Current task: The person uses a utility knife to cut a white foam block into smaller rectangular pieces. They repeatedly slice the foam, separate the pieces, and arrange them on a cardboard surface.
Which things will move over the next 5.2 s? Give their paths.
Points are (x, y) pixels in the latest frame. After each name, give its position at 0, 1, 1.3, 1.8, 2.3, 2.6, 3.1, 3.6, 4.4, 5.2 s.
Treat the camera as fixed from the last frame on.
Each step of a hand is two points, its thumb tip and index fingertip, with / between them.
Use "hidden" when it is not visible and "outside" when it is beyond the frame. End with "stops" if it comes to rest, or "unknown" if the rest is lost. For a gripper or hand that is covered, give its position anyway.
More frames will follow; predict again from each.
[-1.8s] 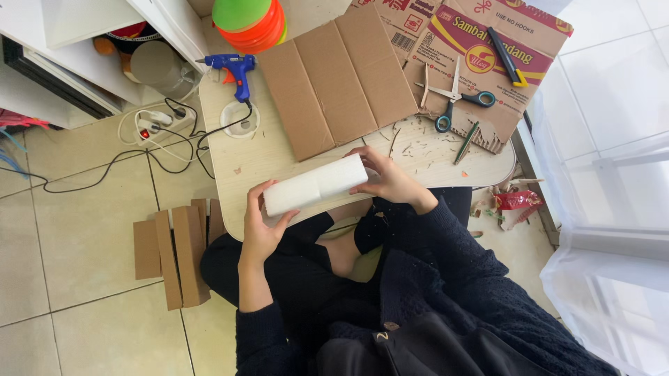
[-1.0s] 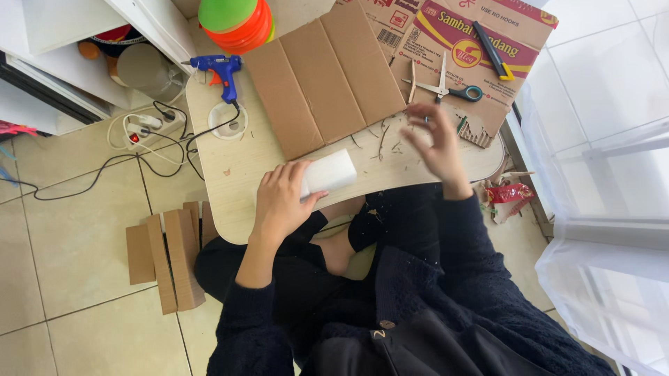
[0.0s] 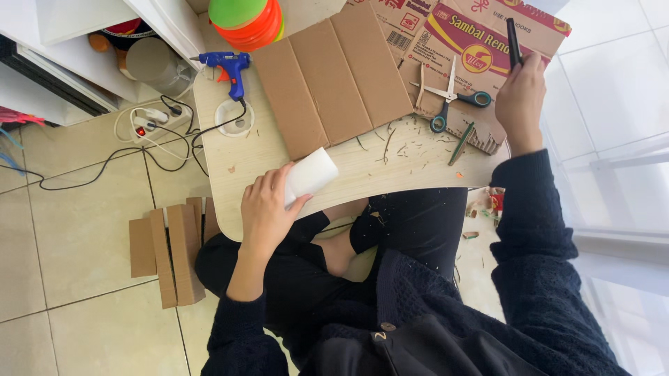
black and yellow utility knife: (515, 49) (373, 182) (351, 200) (348, 205) (346, 203) (346, 202) (363, 181) (360, 186) (348, 204) (350, 205)
left hand: (310, 195)/(291, 167) (317, 196)/(288, 159) (321, 193)/(294, 158) (324, 191)/(305, 166) (322, 189)/(304, 166) (322, 189)/(305, 167) (322, 190)/(303, 167) (322, 189)/(304, 166) (324, 190)/(306, 166) (328, 196)/(307, 165)
right hand: (520, 66)/(519, 65) (378, 194)/(372, 194) (365, 222)/(357, 195) (362, 231)/(348, 200) (362, 230)/(346, 197) (361, 226)/(345, 196) (373, 191)/(369, 192) (371, 206)/(367, 196) (358, 228)/(342, 196) (361, 230)/(343, 197)

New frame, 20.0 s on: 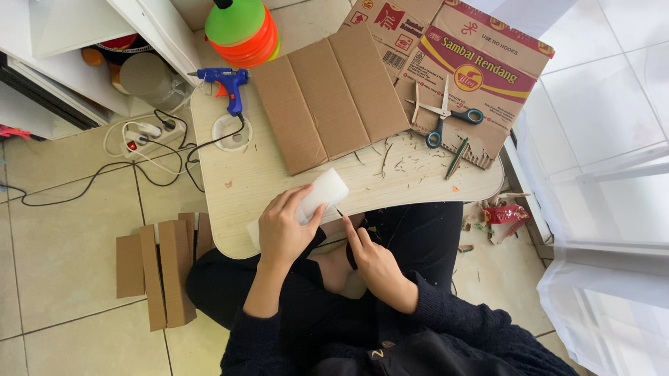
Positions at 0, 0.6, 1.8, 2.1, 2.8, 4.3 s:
long white foam block: (302, 205) (301, 205) (291, 215) (290, 216) (261, 213) (282, 203)
black and yellow utility knife: (349, 226) (348, 227) (349, 232) (354, 237) (388, 235) (380, 65)
small white foam piece: hidden hidden (332, 187) (332, 187) (332, 187) (368, 115)
left hand: (323, 205)/(312, 186) (323, 206)/(311, 186) (320, 207)/(308, 187) (320, 207)/(305, 187) (284, 207)/(258, 185) (315, 196)/(299, 175)
right hand: (368, 250)/(345, 219) (368, 251)/(344, 221) (366, 257)/(344, 226) (373, 263)/(348, 230) (410, 252)/(384, 227) (371, 80)/(386, 93)

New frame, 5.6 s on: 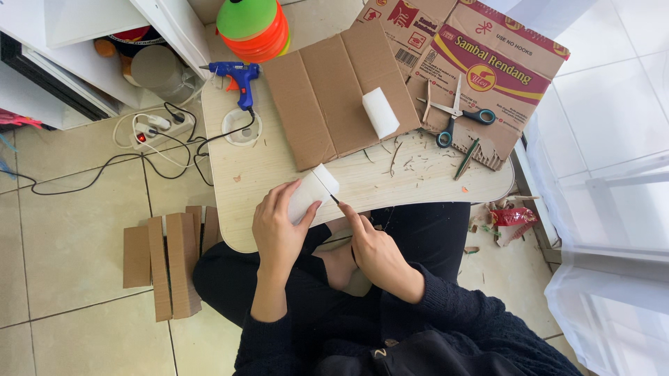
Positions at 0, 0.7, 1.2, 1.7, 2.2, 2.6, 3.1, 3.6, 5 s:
black and yellow utility knife: (348, 212) (414, 136) (411, 190) (376, 202) (392, 193) (386, 203) (396, 198) (392, 206) (369, 202)
small white foam piece: (380, 113) (380, 113) (373, 183) (347, 200) (354, 204) (353, 207) (352, 206) (349, 206) (336, 196)
left hand: (319, 203)/(299, 182) (320, 205)/(301, 183) (316, 197)/(296, 174) (315, 195)/(297, 172) (314, 196)/(296, 173) (313, 199)/(299, 178) (357, 234)/(328, 189) (353, 236)/(316, 197) (309, 205)/(295, 184)
right hand: (359, 236)/(341, 203) (384, 157)/(404, 142) (373, 203)/(395, 193) (346, 220)/(368, 207) (365, 220)/(386, 215) (372, 213)/(370, 216) (368, 214)/(380, 214) (348, 229)/(378, 216) (341, 215)/(365, 211)

